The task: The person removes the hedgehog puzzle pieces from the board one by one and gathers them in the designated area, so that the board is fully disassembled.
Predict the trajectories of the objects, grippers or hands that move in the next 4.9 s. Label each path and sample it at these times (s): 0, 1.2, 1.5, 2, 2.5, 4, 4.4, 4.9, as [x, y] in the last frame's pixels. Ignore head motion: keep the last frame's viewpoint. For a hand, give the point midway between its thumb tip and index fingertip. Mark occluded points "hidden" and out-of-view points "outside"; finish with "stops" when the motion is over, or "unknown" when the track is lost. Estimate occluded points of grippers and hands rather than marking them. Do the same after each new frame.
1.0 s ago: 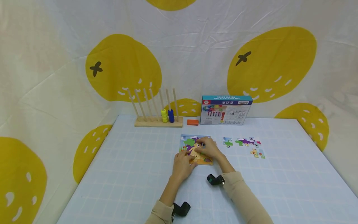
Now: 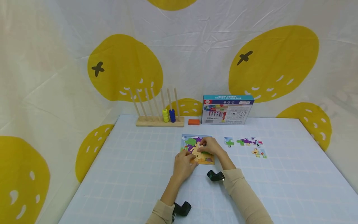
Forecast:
beige hedgehog body puzzle piece: [197, 149] [198, 148] [198, 147] [199, 143] [216, 142] [247, 153] stops
right hand: [199, 149] [198, 147] [198, 147] [202, 142] [218, 139] [250, 151] [247, 153] [247, 153]

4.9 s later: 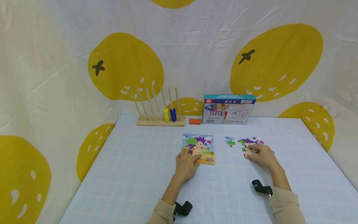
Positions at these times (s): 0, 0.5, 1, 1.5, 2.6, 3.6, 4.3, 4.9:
purple spikes and flower puzzle piece: [190, 147] [190, 147] [190, 147] [190, 147] [190, 147] [189, 148] [194, 145] [207, 144]
right hand: [248, 153] [248, 153] [247, 153] [231, 142] [193, 148] [192, 149] [197, 141] [210, 142]

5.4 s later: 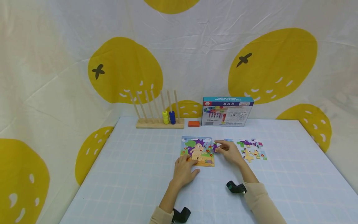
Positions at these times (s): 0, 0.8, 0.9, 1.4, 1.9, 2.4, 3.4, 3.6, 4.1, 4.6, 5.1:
purple spikes and flower puzzle piece: [214, 148] [232, 151] [232, 151] [233, 155] [233, 156] [233, 154] stops
right hand: [216, 147] [236, 149] [236, 149] [235, 154] [233, 159] [232, 156] [231, 154] [231, 154] [231, 154] [228, 151] [209, 159]

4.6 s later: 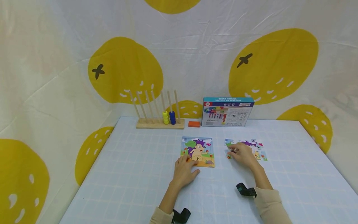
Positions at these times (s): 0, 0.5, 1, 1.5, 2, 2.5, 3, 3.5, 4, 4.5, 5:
green and orange corner puzzle piece with rock: [208, 161] [208, 161] [208, 161] [208, 161] [208, 160] [211, 158] [236, 160] [257, 163] [266, 167] stops
right hand: [228, 152] [209, 160] [208, 161] [209, 162] [208, 161] [215, 156] [239, 157] [262, 160] [271, 164] [265, 172] [265, 171]

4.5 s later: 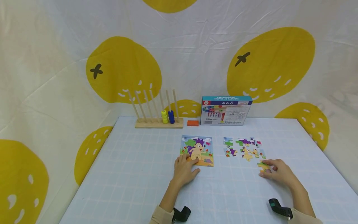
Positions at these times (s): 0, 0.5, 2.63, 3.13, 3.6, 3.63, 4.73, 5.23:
right hand: [263, 169] [263, 169] [267, 165] [266, 166] [267, 163] [267, 163] [201, 154] [196, 158]

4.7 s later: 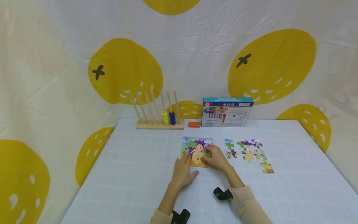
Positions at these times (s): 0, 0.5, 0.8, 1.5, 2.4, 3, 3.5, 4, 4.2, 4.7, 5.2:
beige and orange hedgehog feet puzzle piece: [197, 161] [197, 161] [195, 161] [196, 160] [198, 156] [217, 152] [239, 153] [250, 157] [250, 161] [249, 166] [248, 167]
right hand: [202, 155] [197, 159] [197, 161] [197, 161] [200, 156] [219, 152] [242, 152] [252, 156] [252, 161] [251, 168] [250, 171]

